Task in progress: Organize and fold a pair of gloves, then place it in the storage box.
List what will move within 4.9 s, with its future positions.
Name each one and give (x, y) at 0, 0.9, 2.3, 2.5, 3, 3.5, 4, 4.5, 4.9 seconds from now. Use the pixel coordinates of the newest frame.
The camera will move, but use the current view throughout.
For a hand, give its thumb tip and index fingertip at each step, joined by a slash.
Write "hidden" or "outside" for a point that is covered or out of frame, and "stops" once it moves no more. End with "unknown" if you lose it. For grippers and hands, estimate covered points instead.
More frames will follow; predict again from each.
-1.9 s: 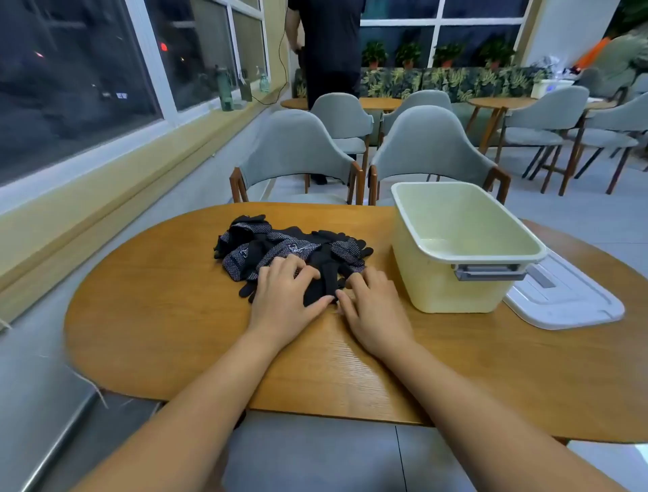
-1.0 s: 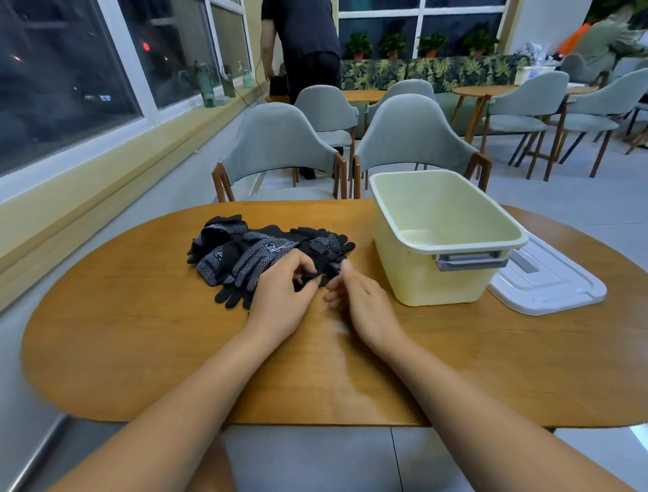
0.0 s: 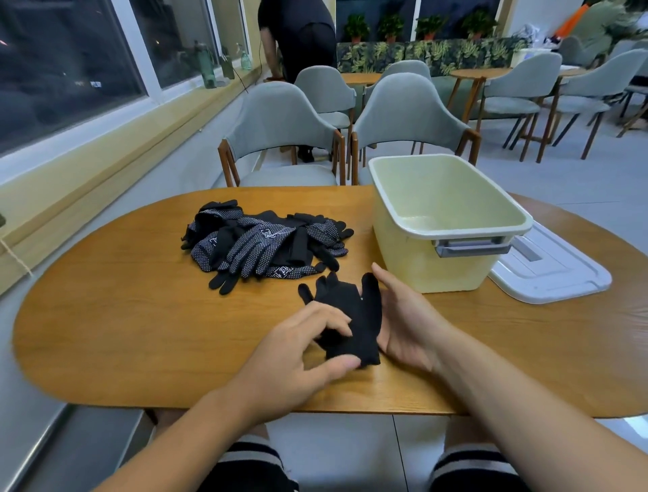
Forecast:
black glove with white grip dots: (349, 317) (345, 368) (330, 397) (342, 412) (355, 440) (352, 434) (346, 444) (340, 445) (342, 440)
left hand: (351, 354)/(349, 339) (316, 320)/(329, 302) (297, 412)/(321, 377) (316, 440)/(337, 411) (330, 455)/(344, 452) (342, 442)/(336, 396) (337, 471)/(330, 408) (290, 374)/(288, 359) (255, 254)/(265, 250)
right hand: (369, 266)/(332, 289) (375, 287)/(325, 324) (385, 313)/(334, 331) (375, 320)/(343, 331) (345, 334)/(356, 288) (357, 426)/(354, 356) (343, 450)/(351, 352) stops

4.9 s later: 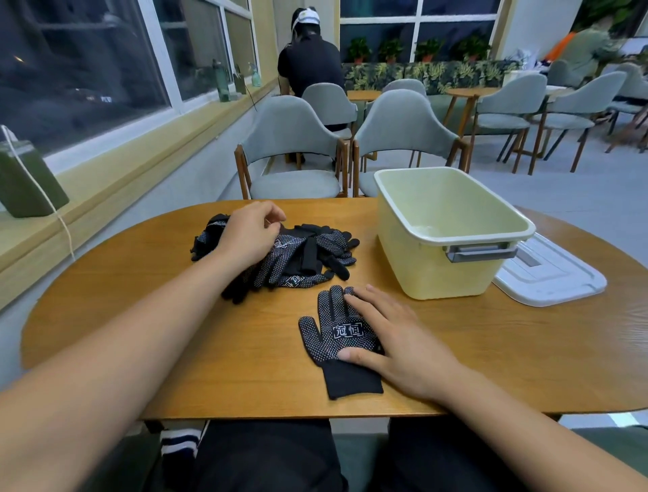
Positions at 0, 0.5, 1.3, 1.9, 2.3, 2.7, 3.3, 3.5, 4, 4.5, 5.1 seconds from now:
black glove with white grip dots: (280, 253) (280, 256) (265, 215) (305, 227) (337, 256) (367, 283) (356, 311) (359, 322) (349, 339) (348, 339) (345, 336)
left hand: (276, 223)/(283, 220) (306, 233)/(315, 226) (272, 166)/(274, 162) (312, 166)/(312, 154) (350, 225)/(354, 210) (360, 308)/(367, 296) (365, 365)/(374, 351) (363, 367)/(367, 355) (311, 310)/(320, 302) (312, 314)/(315, 308) (310, 306)/(308, 308)
right hand: (341, 349)/(347, 292) (342, 351)/(349, 290) (341, 353)/(347, 293) (368, 287)/(343, 304) (378, 234)/(318, 281) (375, 232)/(327, 269) (375, 243)/(337, 269) (360, 247)/(342, 264) (364, 318)/(357, 296) (380, 386)/(378, 369) (368, 377)/(376, 373)

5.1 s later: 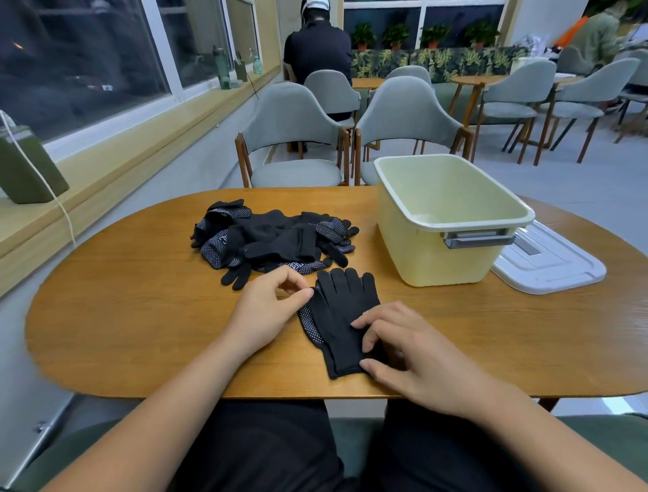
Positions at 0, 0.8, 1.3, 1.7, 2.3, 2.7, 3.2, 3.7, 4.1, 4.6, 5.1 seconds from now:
left hand: (309, 292)/(306, 294) (300, 284)/(305, 284) (307, 303)/(302, 292) (321, 271)/(319, 272) (320, 280)/(318, 276) (313, 276)/(314, 275) (320, 272)/(321, 268) (345, 342)/(339, 337) (345, 371)/(343, 363) (337, 374)/(336, 372) (334, 371)/(334, 362)
right hand: (365, 361)/(372, 357) (352, 345)/(358, 345) (352, 361)/(359, 355) (357, 367)/(358, 361) (356, 366)/(358, 362) (358, 362)/(360, 362) (364, 362)/(361, 346) (370, 348)/(367, 346) (371, 341)/(368, 339) (370, 351)/(367, 348) (370, 353)/(367, 352)

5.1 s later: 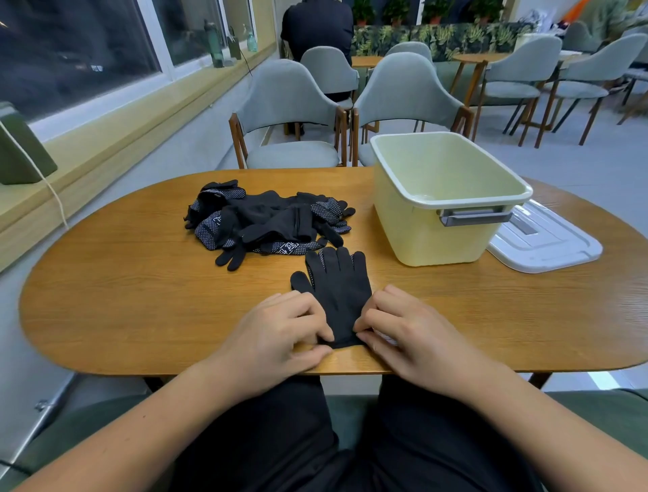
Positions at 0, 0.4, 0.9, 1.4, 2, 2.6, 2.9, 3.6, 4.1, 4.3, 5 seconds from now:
left hand: (328, 348)/(328, 340) (334, 352)/(339, 344) (317, 243)/(323, 243) (326, 247)/(327, 248) (328, 248)/(326, 249) (321, 246)/(321, 247) (344, 247)/(338, 247) (343, 245)/(344, 245) (353, 249)/(347, 251) (349, 251)/(345, 253) (357, 250)/(356, 243)
right hand: (364, 330)/(361, 330) (360, 342)/(362, 336) stops

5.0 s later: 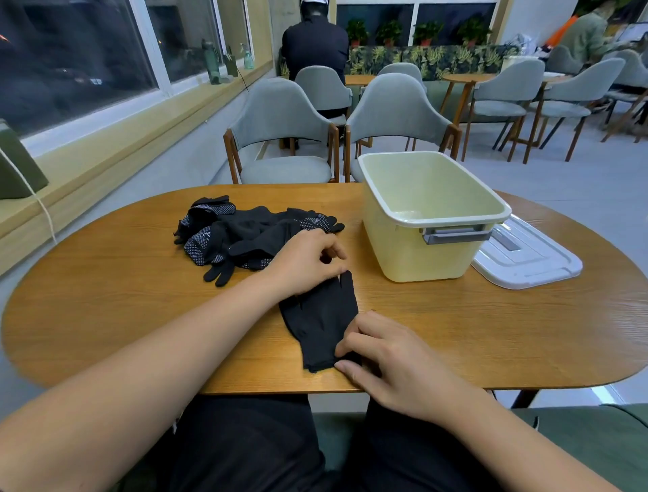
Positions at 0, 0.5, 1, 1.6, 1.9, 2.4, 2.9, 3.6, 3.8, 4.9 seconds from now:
left hand: (345, 267)/(343, 260) (312, 368)/(314, 356) (301, 348)/(312, 339) (305, 339)/(306, 342) (300, 344)/(308, 343) (304, 351)/(311, 339) (298, 338)/(301, 337) (299, 329)/(304, 326) (295, 333)/(303, 331) (295, 324)/(300, 323)
right hand: (340, 361)/(339, 353) (325, 358)/(327, 353) (327, 357)/(330, 345) (332, 331)/(343, 338) (345, 345)/(335, 345) (329, 347)/(330, 337) (330, 336)/(330, 332) (343, 332)/(328, 325) (343, 343)/(329, 332) (330, 323)/(330, 321)

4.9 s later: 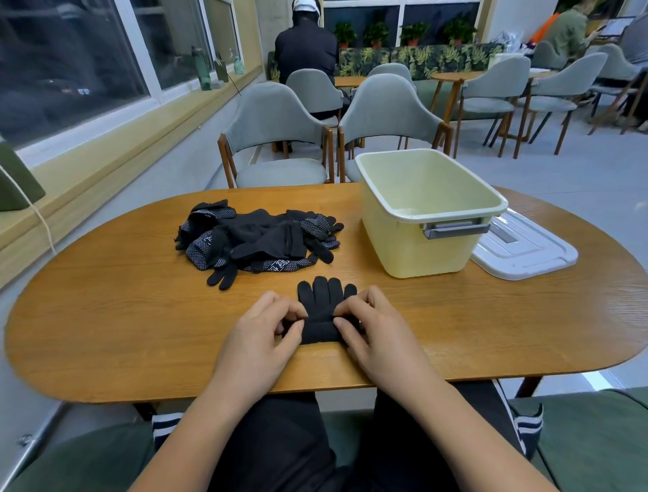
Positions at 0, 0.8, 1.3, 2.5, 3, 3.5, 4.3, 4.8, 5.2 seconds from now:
black glove with white grip dots: (321, 315) (321, 317) (321, 321) (322, 320) (324, 316) (324, 323) (330, 313) (329, 304) (328, 301)
left hand: (302, 323)/(307, 322) (301, 336)/(308, 326) (299, 319)/(308, 317) (299, 324)/(303, 315) (305, 330)/(309, 315) (305, 326)/(307, 320) (305, 318)/(318, 296) (318, 309)/(319, 287) (322, 306)/(322, 283)
right hand: (336, 321)/(336, 319) (337, 337)/(332, 321) (341, 323)/(344, 326) (346, 318)/(347, 315) (345, 317)/(344, 313) (347, 314)/(350, 317) (347, 317)/(345, 304) (345, 310)/(338, 289) (337, 306)/(334, 288)

